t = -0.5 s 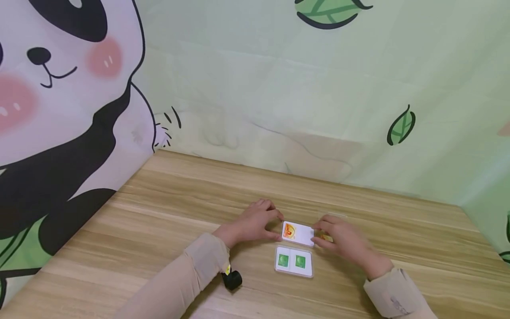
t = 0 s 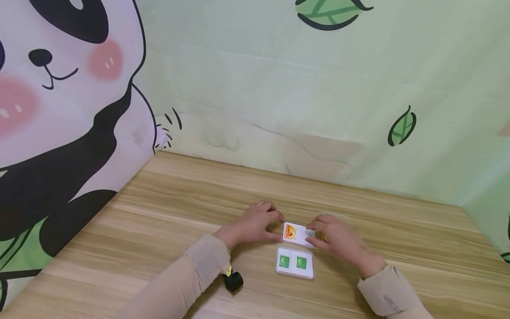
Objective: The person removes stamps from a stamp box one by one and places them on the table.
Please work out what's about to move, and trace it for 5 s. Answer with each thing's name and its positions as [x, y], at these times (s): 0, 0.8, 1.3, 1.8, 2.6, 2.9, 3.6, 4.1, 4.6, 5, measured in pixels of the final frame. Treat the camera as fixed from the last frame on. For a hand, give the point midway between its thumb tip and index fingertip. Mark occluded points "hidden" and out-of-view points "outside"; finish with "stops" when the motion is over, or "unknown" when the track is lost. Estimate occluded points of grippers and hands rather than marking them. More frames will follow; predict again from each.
right hand: [300, 229] [291, 226] [288, 226] [286, 225] [288, 224] stops

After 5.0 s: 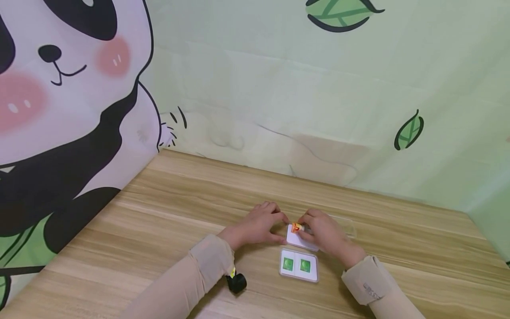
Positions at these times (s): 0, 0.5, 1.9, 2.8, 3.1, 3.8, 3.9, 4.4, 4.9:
orange and yellow stamp: [298, 228] [299, 228] [304, 227] [311, 232] [313, 233] [321, 235] [323, 236] [329, 238] [334, 239]
right hand: [293, 223] [294, 223] [299, 223] [306, 228] [307, 229] [313, 230] [314, 230] [321, 233] [325, 235]

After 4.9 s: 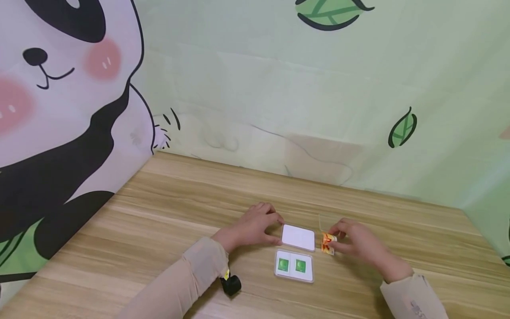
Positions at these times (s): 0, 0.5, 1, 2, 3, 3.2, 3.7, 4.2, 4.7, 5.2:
orange and yellow stamp: [329, 238] [334, 241] [339, 244] stops
right hand: [321, 234] [324, 238] [328, 241] [333, 241] [333, 240] [333, 240] [334, 240] [334, 239] [334, 240] [335, 235]

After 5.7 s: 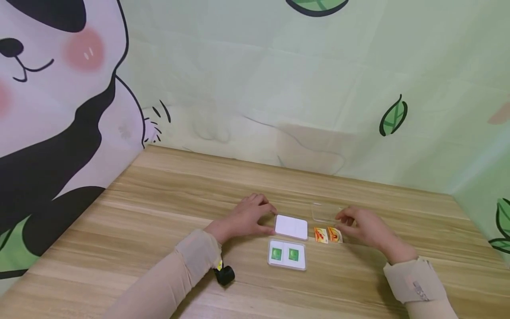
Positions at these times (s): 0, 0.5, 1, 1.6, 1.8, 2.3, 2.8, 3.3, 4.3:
right hand: [327, 219] [325, 214] [325, 213] [323, 212] [321, 211] [318, 211] stops

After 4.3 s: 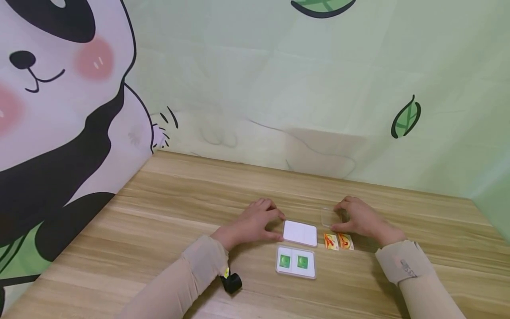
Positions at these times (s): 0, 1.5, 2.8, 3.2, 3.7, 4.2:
clear plastic box lid: [336, 218] [333, 218] [317, 225] [315, 226] [311, 228] [306, 231]
right hand: [323, 215] [321, 215] [306, 222] [305, 223] [302, 225] [299, 226]

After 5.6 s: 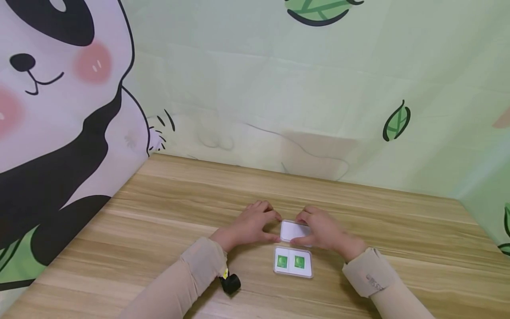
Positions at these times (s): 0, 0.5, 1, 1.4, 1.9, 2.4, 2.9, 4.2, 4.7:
right hand: [288, 227] [287, 228] [287, 227] [287, 228] [287, 228] [288, 228] [288, 225] [301, 219] [302, 223]

